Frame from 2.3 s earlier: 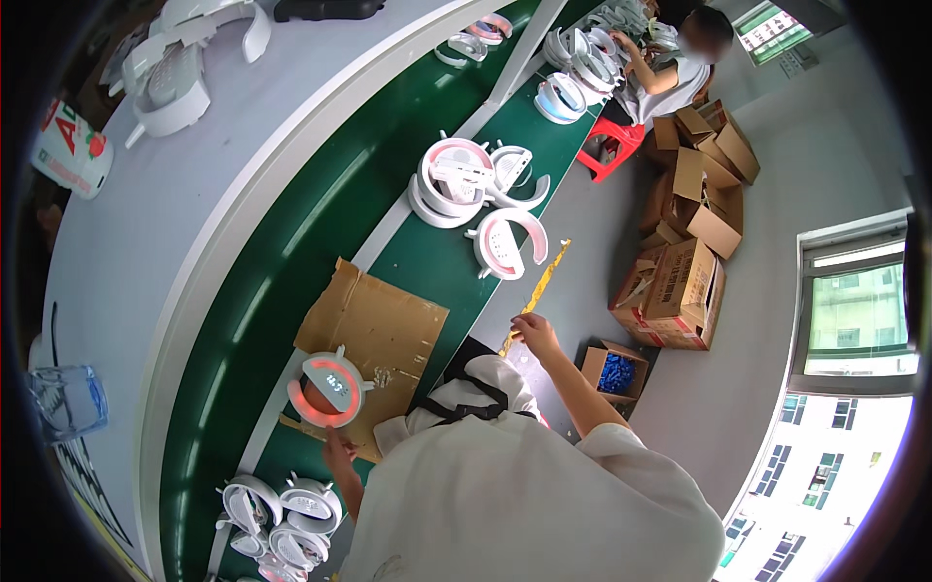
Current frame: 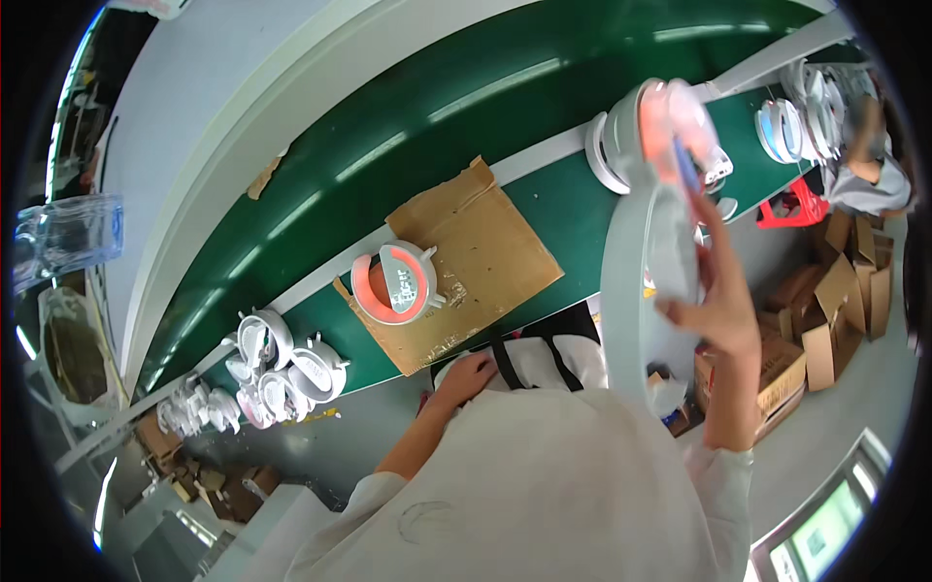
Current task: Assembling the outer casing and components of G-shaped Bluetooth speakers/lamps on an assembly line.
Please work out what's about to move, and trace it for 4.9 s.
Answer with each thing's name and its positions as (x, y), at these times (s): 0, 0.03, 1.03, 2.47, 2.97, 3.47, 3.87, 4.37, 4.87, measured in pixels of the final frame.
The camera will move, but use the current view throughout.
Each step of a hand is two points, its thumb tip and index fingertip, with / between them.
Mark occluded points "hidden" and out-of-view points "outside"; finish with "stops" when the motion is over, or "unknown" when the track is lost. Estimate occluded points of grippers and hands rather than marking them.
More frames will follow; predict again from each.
white G-shaped lamp with two wired casing halves: (655, 240) (644, 268) (567, 312) (500, 322) (471, 301) (450, 300) (474, 299) (499, 302) (456, 304)
left hand: (490, 367)/(488, 362) (497, 371)/(494, 364) (540, 362)/(547, 350) (489, 337)/(490, 326) (458, 341)/(442, 310) (410, 339)/(413, 291) (431, 322)/(421, 293) (502, 361)/(487, 309) (449, 402)/(385, 309)
right hand: (662, 288)/(680, 177) (644, 348)/(673, 227) (557, 367)/(566, 308) (515, 381)/(504, 333) (535, 344)/(537, 307) (508, 339)/(525, 273) (506, 348)/(513, 284) (525, 349)/(529, 269) (580, 340)/(536, 291)

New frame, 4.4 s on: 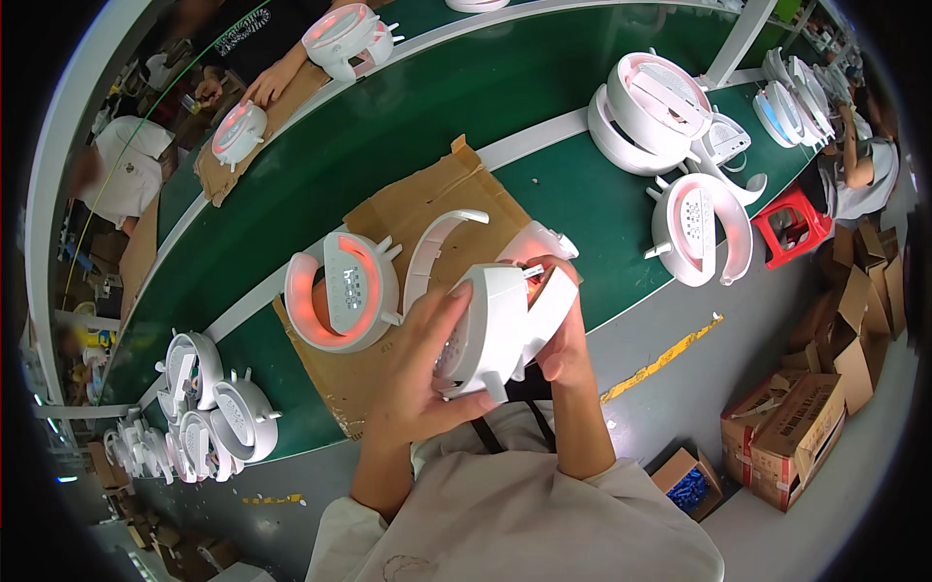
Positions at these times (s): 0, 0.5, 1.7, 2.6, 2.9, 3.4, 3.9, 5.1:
white G-shaped lamp with two wired casing halves: (492, 308) (418, 292) (493, 321) (486, 354) (487, 355) (505, 355) (530, 392) (546, 403)
left hand: (499, 398)/(472, 296) (335, 381)/(268, 185) (531, 418)/(512, 326) (499, 428)/(502, 406) (504, 427)/(511, 404) (522, 437)/(533, 439) (526, 451)/(506, 400) (510, 449)/(471, 383)
right hand: (541, 368)/(536, 252) (626, 356)/(551, 276) (580, 380)/(536, 262) (562, 455)/(537, 362) (568, 455)/(542, 364) (580, 474)/(560, 394) (597, 496)/(585, 438) (583, 466)/(561, 398)

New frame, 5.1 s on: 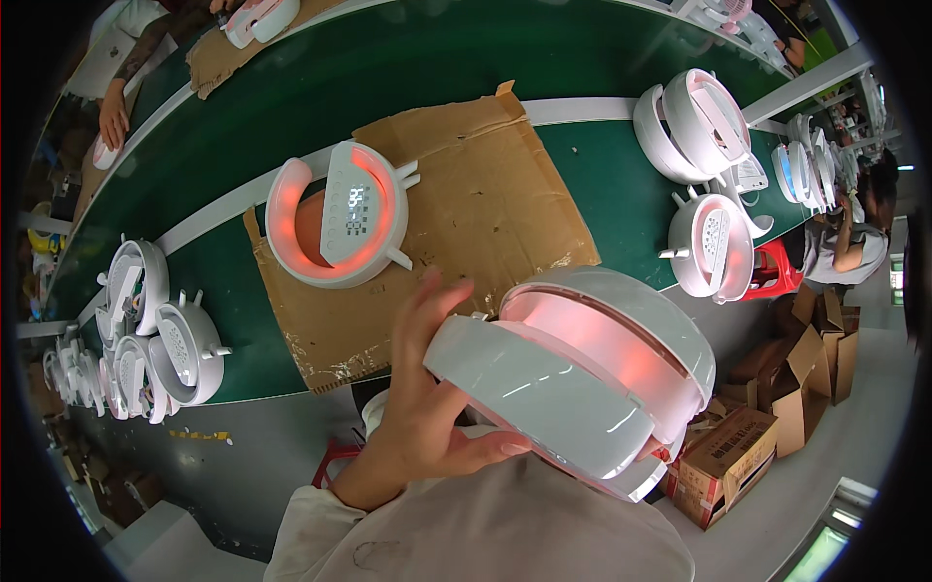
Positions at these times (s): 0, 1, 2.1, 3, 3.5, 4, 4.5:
white G-shaped lamp with two wired casing halves: (575, 381) (508, 322) (472, 290) (545, 298) (536, 306) (544, 272) (533, 235)
left hand: (531, 428)/(500, 349) (477, 419)/(395, 292) (447, 371)/(383, 273) (579, 306)/(585, 279) (529, 293)/(578, 289) (575, 239)/(575, 238) (520, 321)/(508, 272)
right hand: (596, 452)/(589, 378) (622, 433)/(597, 294) (545, 392)/(577, 274) (520, 362)/(578, 279) (517, 379)/(540, 284) (544, 307)/(558, 231) (564, 254)/(549, 176)

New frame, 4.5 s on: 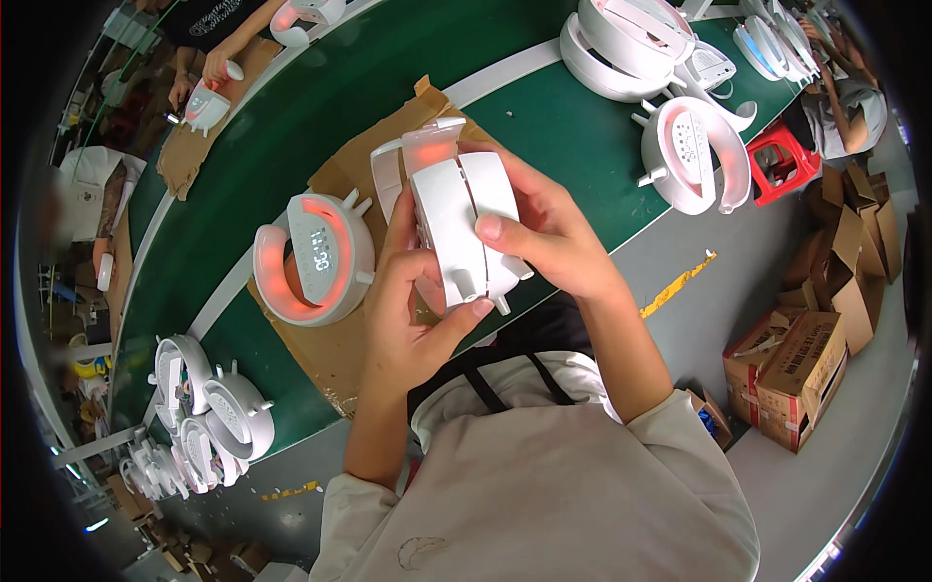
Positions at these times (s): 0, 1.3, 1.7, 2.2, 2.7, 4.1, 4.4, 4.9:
white G-shaped lamp with two wired casing halves: (459, 218) (458, 237) (452, 269) (439, 290) (383, 235) (456, 266) (443, 258) (457, 264)
left hand: (486, 303)/(453, 261) (438, 293)/(425, 264) (452, 255)/(493, 249) (442, 242)/(477, 245) (283, 170)/(393, 170) (397, 215)/(368, 174) (423, 219)/(395, 178) (427, 218)/(429, 179)
right hand: (481, 227)/(455, 156) (489, 286)/(468, 184) (508, 285)/(470, 200) (448, 239)/(374, 218) (451, 338)/(444, 170) (476, 356)/(537, 260) (527, 216)/(482, 165) (440, 231)/(417, 161)

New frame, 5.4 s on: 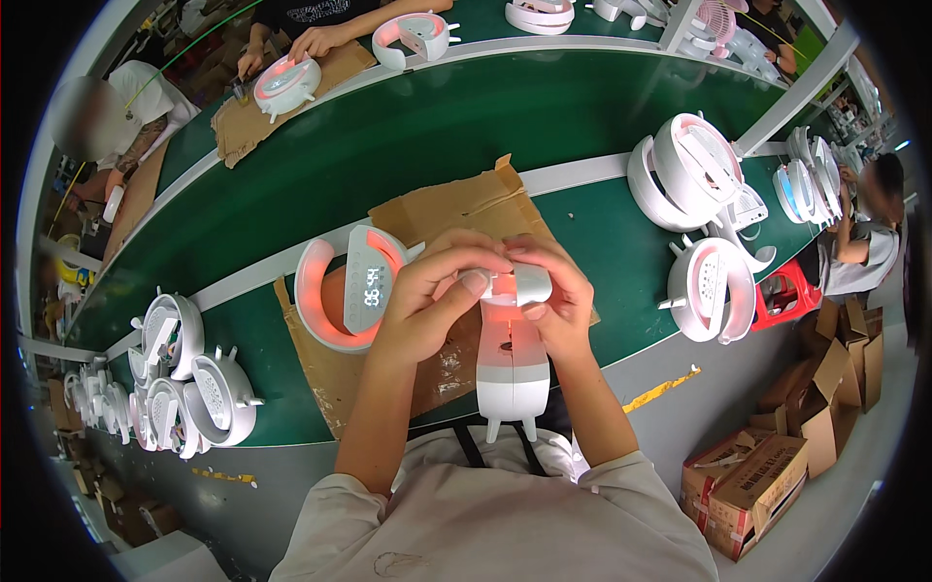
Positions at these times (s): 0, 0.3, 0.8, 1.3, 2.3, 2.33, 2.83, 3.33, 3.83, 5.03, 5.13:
white G-shaped lamp with two wired casing halves: (511, 346) (511, 349) (511, 368) (522, 390) (487, 405) (483, 405) (515, 330) (527, 316) (551, 315) (517, 156) (457, 89)
left hand: (485, 285)/(504, 268) (494, 282)/(522, 270) (506, 262)/(537, 304) (486, 237)/(538, 316) (504, 286)/(510, 224) (498, 285)/(512, 230) (397, 247)/(479, 261) (519, 290)/(533, 288) (570, 320)/(557, 306) (478, 149)/(470, 122) (422, 78)/(418, 90)
right hand: (511, 313)/(513, 251) (505, 307)/(511, 253) (504, 310)/(498, 282) (500, 334)/(501, 304) (529, 329)/(505, 283) (537, 329)/(514, 287) (605, 252)/(570, 271) (603, 246)/(568, 266) (601, 248)/(565, 275) (612, 246)/(621, 193) (560, 280)/(574, 235)

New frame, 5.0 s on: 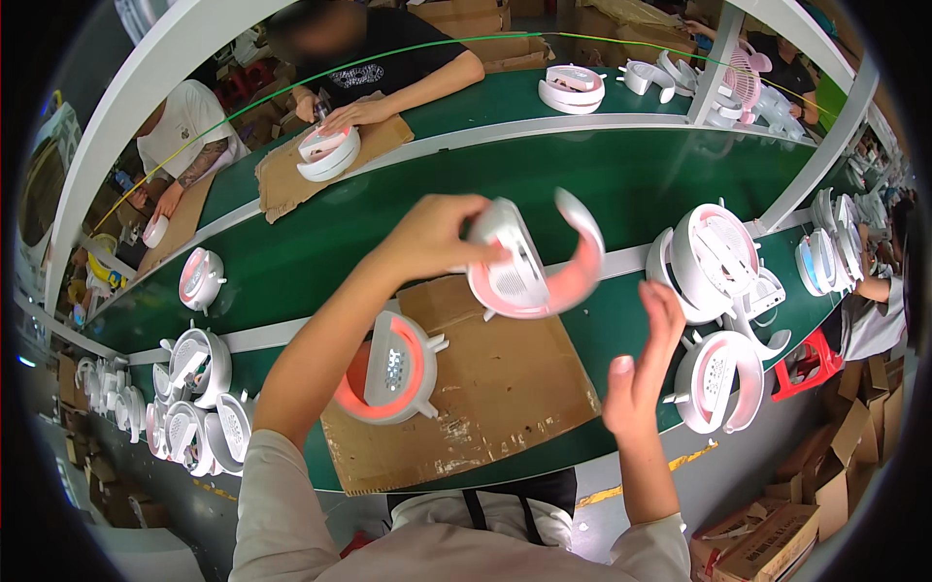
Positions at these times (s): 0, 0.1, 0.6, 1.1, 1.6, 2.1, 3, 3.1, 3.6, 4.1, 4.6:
white G-shaped lamp with two wired casing halves: (532, 259) (482, 178) (421, 115) stops
white G-shaped lamp with pale pink glow: (157, 425) (157, 425) (157, 425) (157, 425) (157, 425) (168, 430) (217, 453) (244, 450) (363, 431) (425, 459) (436, 431)
left hand: (495, 249)/(490, 219) (448, 166)/(446, 176) (505, 163)/(505, 167) outside (208, 560)/(219, 553) (192, 439)/(161, 408) (263, 500)/(193, 470) (298, 492)/(253, 488) (349, 486)/(264, 433) (410, 486)/(307, 415) (409, 499)/(323, 397)
right hand: (607, 359)/(625, 303) (563, 379)/(580, 337) (561, 411)/(558, 399) (540, 382)/(539, 377) (544, 347)/(538, 345) (519, 353)/(523, 347) (285, 520)/(265, 423) (296, 551)/(264, 426) (414, 515)/(422, 426) (469, 485)/(483, 378) (531, 404)/(492, 364)

